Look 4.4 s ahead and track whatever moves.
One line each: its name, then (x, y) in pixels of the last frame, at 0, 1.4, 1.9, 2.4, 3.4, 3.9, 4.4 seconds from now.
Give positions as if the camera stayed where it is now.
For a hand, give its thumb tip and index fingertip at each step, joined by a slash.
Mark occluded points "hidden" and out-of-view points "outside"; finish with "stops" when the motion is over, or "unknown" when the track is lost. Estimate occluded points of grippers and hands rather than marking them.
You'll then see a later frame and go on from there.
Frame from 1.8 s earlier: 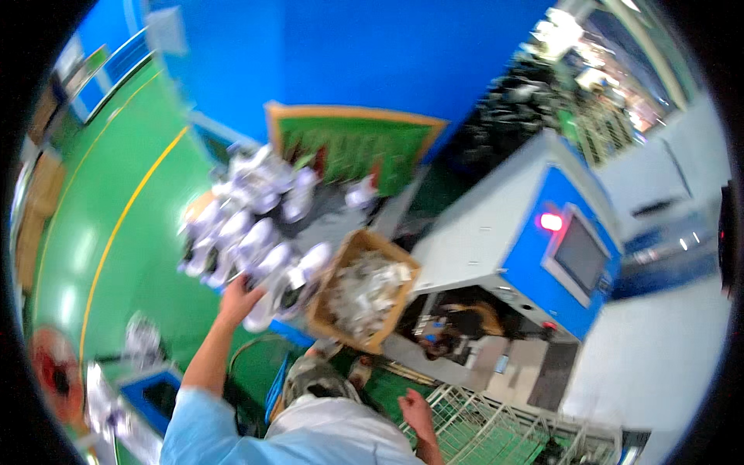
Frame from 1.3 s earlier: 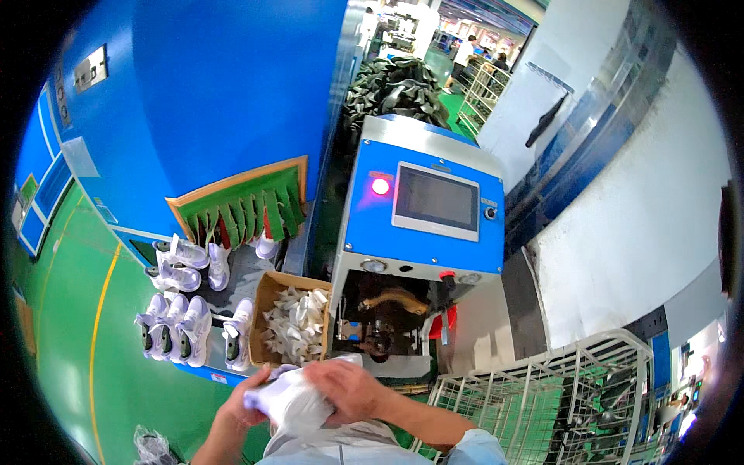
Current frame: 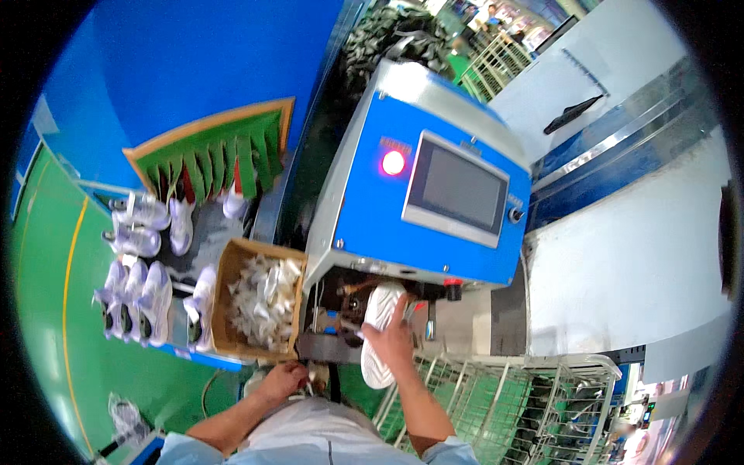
white and lavender sneaker: (380, 332) (317, 384) (318, 379) (292, 371) (200, 362) (178, 435) (280, 403)
white and lavender sneaker: (202, 307) (202, 307) hidden hidden (212, 298) (202, 374) (383, 390)
dark green shoe last: hidden (353, 324) (385, 334) (559, 390) hidden hidden hidden
dark green shoe last: (194, 325) hidden hidden hidden (212, 320) (180, 376) (364, 363)
left hand: (304, 371)/(306, 379) (311, 370)/(309, 366) (303, 367)/(306, 358) (277, 371)/(278, 365) (215, 334)/(204, 329) (173, 388)/(180, 397) (282, 378)/(278, 375)
right hand: (368, 327)/(408, 296) (345, 345)/(350, 335) (374, 369)/(393, 341) (566, 390)/(563, 387) (372, 387)/(372, 375) (228, 390)/(206, 389) (392, 374)/(404, 351)

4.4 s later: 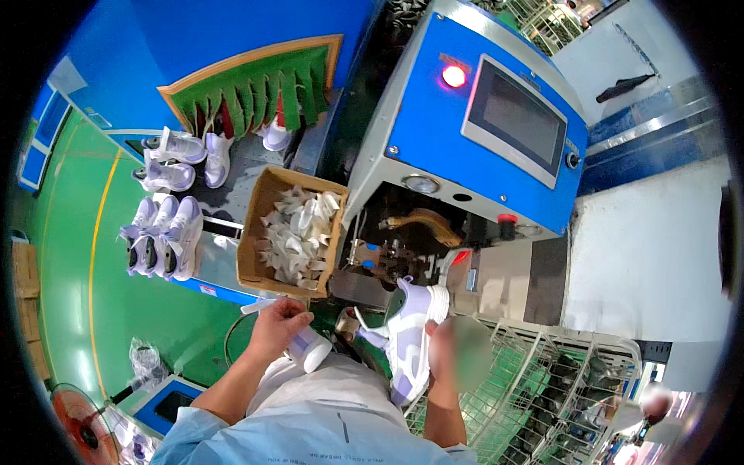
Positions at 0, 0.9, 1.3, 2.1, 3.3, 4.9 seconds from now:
white and lavender sneaker: (301, 343) (300, 318) (348, 328) (302, 318) (222, 421) hidden
white and lavender sneaker: (413, 337) (425, 267) (427, 301) (340, 320) (204, 414) hidden
white and lavender sneaker: (160, 235) (160, 235) (160, 235) (160, 235) (160, 235) (285, 333)
dark green shoe last: (395, 306) (423, 270) (435, 254) (473, 326) hidden hidden
left hand: (306, 315)/(302, 312) (300, 287)/(300, 288) (380, 285)/(376, 298) (303, 304)/(300, 303) (225, 420)/(219, 419) (243, 308)/(260, 319)
right hand: (423, 321)/(439, 298) (411, 252)/(449, 229) (403, 316)/(444, 298) (450, 369)/(479, 348) (421, 313)/(420, 292) (308, 342)/(281, 315)

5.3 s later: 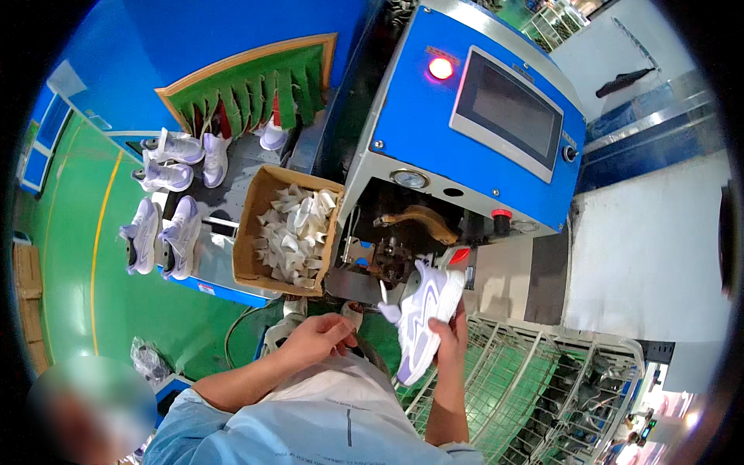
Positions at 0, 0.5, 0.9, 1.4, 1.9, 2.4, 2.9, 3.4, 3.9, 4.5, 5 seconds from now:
white and lavender sneaker: (425, 317) (411, 273) (423, 261) (400, 331) (331, 327) (368, 338) (213, 242) (213, 250) stops
white and lavender sneaker: (180, 237) (180, 237) (180, 237) (180, 237) (180, 237) (183, 236) (185, 234) (188, 233) (197, 248) (414, 339) (425, 279)
dark green shoe last: (138, 278) (138, 278) (138, 278) (138, 278) (409, 287) (571, 427) hidden hidden hidden hidden hidden
dark green shoe last: (167, 257) (167, 257) (167, 257) (167, 257) (167, 257) (170, 255) (172, 254) (174, 253) (248, 274) (396, 302) hidden
left hand: (347, 324)/(353, 329) (331, 310)/(333, 321) (319, 295)/(320, 305) (389, 300)/(393, 336) (341, 342)/(326, 334) (329, 334)/(329, 315) (162, 283)/(172, 257) (194, 275)/(179, 266) (172, 259)/(184, 263) (380, 331)/(373, 334) (403, 292)/(397, 297)
right hand: (432, 322)/(452, 289) (402, 268)/(447, 231) (415, 260)/(455, 230) (393, 353)/(431, 329) (406, 308)/(415, 293) (551, 436)/(560, 434) (578, 414)/(579, 414) (413, 345)/(418, 328) (272, 306)/(253, 277) (416, 332)/(426, 306) (417, 274)/(453, 229)

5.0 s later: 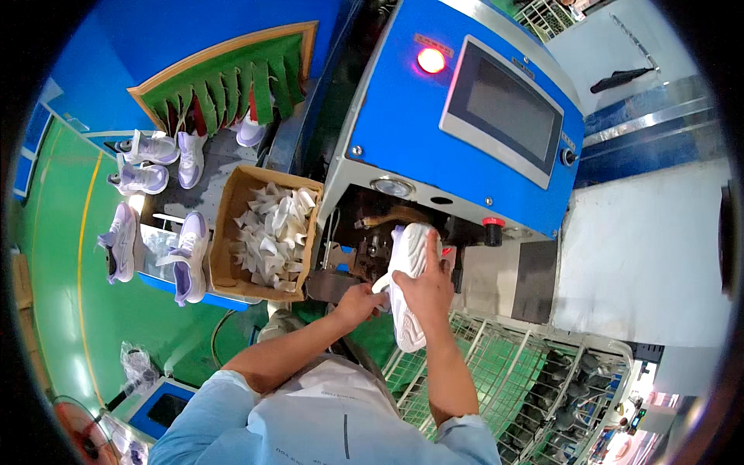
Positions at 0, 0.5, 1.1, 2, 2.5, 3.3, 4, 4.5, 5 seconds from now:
white and lavender sneaker: (191, 256) (191, 256) (191, 256) (191, 256) (191, 256) (191, 256) hidden hidden (208, 261)
white and lavender sneaker: (410, 285) (398, 289) (400, 344) (399, 288) (399, 294) (348, 362) (296, 326) (161, 249) (172, 264)
dark green shoe last: hidden hidden (385, 311) hidden hidden (372, 282) (537, 426) hidden hidden
left hand: (388, 296)/(382, 300) (372, 306)/(371, 306) (370, 361)/(368, 346) (362, 300)/(363, 306) (412, 272)/(407, 248) (355, 329)/(354, 348) (263, 282)/(270, 278) (148, 274)/(157, 262) (201, 302)/(193, 300)
right hand: (402, 279)/(440, 233) (386, 278)/(416, 239) (405, 339)/(404, 318) (386, 279)/(424, 239) (387, 278)/(424, 268) (353, 381)/(380, 347) (508, 435)/(529, 436) (555, 441)/(554, 439) (477, 350)/(479, 335)

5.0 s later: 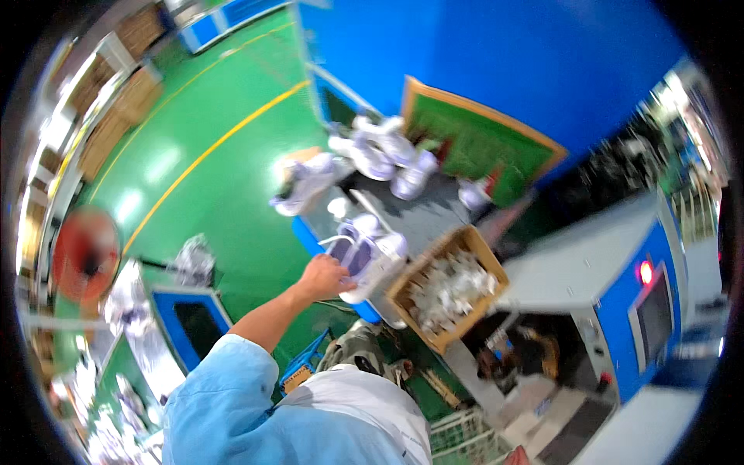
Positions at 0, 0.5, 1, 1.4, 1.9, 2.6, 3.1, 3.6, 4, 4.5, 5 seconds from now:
white and lavender sneaker: (377, 265) (172, 368) (175, 398) (175, 398) hidden hidden hidden hidden hidden hidden hidden
white and lavender sneaker: (352, 244) (152, 379) (177, 416) (177, 416) hidden hidden hidden hidden hidden hidden hidden
white and lavender sneaker: (305, 183) (305, 183) (305, 183) (310, 184) (399, 351) (511, 408) (517, 379) (522, 381) (454, 420) (453, 405) (456, 438)
dark green shoe last: (286, 187) (286, 187) (286, 187) (297, 184) hidden hidden hidden hidden (501, 382) (496, 424) outside
left hand: (349, 290)/(338, 281) (171, 391)/(163, 392) (258, 275)/(241, 254) (310, 200)/(298, 190) (401, 311)/(389, 337) (486, 396)/(478, 389) (467, 373)/(459, 380) (460, 368)/(452, 375) (464, 394)/(449, 418) (430, 421)/(436, 393) (445, 421)/(448, 408)
right hand: (517, 460)/(523, 451) (500, 365)/(504, 353) (582, 285)/(601, 274) (578, 293)/(592, 288) (420, 370)/(444, 327) (516, 405)/(542, 398) (510, 370)/(543, 360) (507, 376)/(540, 374) (457, 435)/(482, 424) (477, 440)/(499, 436) outside

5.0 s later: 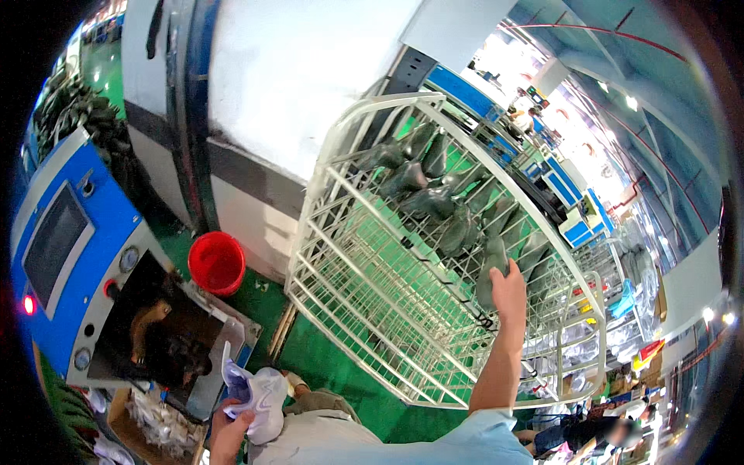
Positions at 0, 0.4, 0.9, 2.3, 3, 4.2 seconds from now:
white and lavender sneaker: (258, 399) (230, 413) outside outside stops
white and lavender sneaker: hidden hidden hidden (240, 390) (243, 318) (291, 380)
dark green shoe last: (493, 270) (474, 251) hidden hidden hidden hidden
left hand: (248, 415)/(241, 404) (196, 429)/(195, 422) outside outside (215, 373)/(216, 368) (216, 394)/(252, 394)
right hand: (491, 274)/(509, 258) (476, 244)/(484, 236) (345, 271)/(345, 258) (159, 413)/(158, 416) (182, 339)/(171, 293) (246, 403)/(229, 374)

